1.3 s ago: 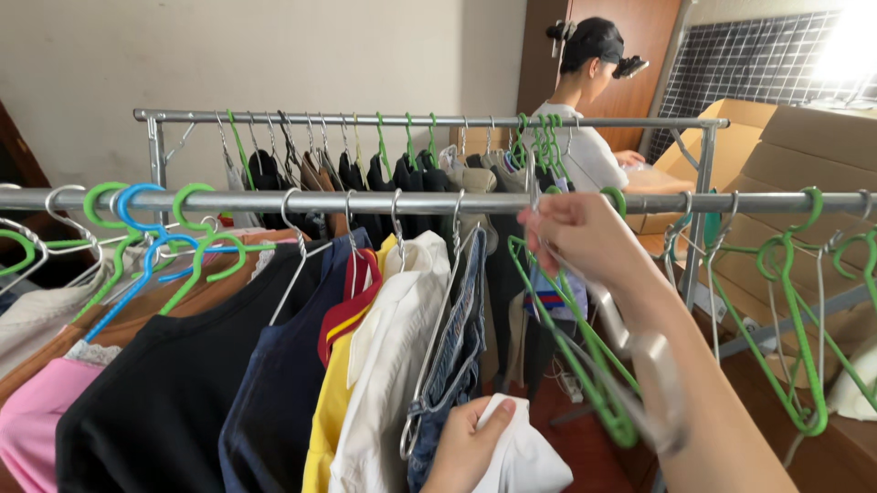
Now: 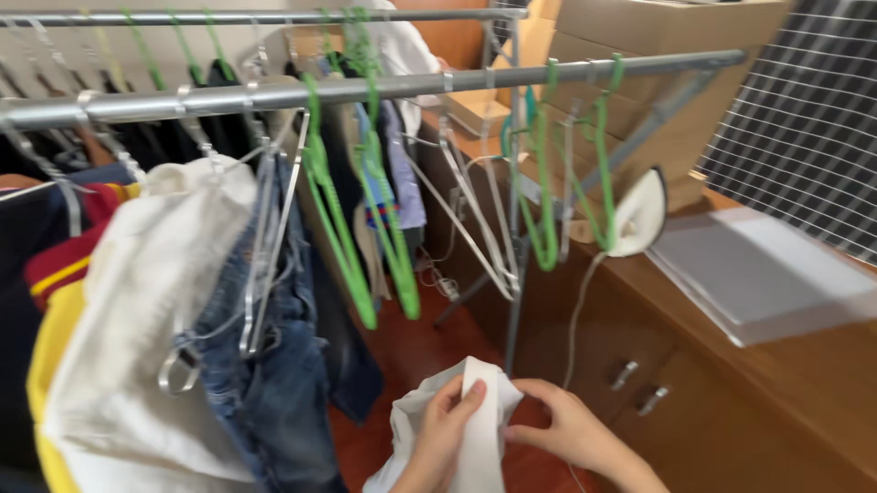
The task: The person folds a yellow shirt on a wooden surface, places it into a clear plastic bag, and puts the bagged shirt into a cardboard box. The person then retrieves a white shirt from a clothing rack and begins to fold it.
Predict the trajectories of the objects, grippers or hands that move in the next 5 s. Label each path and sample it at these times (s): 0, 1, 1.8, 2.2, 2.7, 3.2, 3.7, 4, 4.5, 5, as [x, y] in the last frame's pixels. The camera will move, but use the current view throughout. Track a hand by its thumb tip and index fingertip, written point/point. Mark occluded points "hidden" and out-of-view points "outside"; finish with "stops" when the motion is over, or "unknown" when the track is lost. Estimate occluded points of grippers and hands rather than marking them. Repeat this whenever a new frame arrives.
white collared shirt: [466, 431] outside outside outside outside outside outside outside outside outside
left hand: [478, 386]/[489, 384] outside [819, 369]/[800, 361] [765, 313]/[773, 308] outside/[839, 219] outside/[836, 238] outside/[863, 301] outside outside outside
right hand: [500, 438]/[496, 394] outside outside outside outside outside outside outside outside outside

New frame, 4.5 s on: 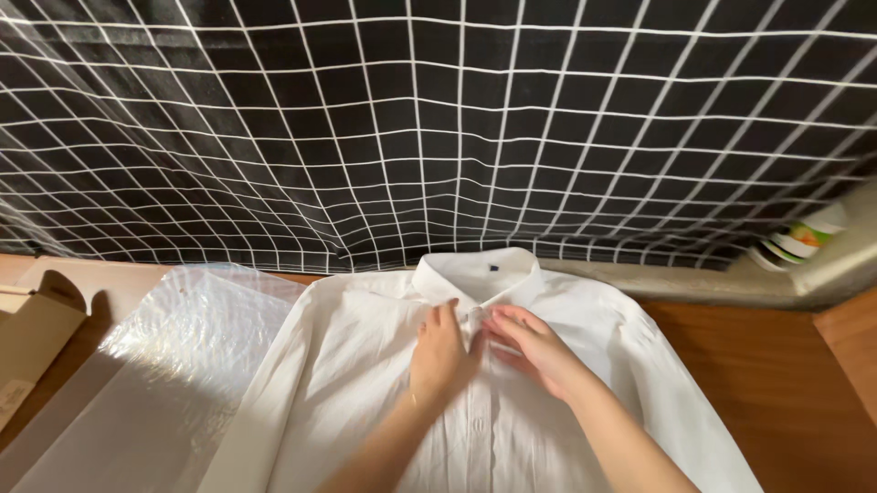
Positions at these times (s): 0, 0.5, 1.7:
white collared shirt: [480, 397] [474, 458] [474, 458]
left hand: [481, 337]/[450, 305] outside/[511, 459] outside
right hand: [489, 316]/[488, 312] outside outside

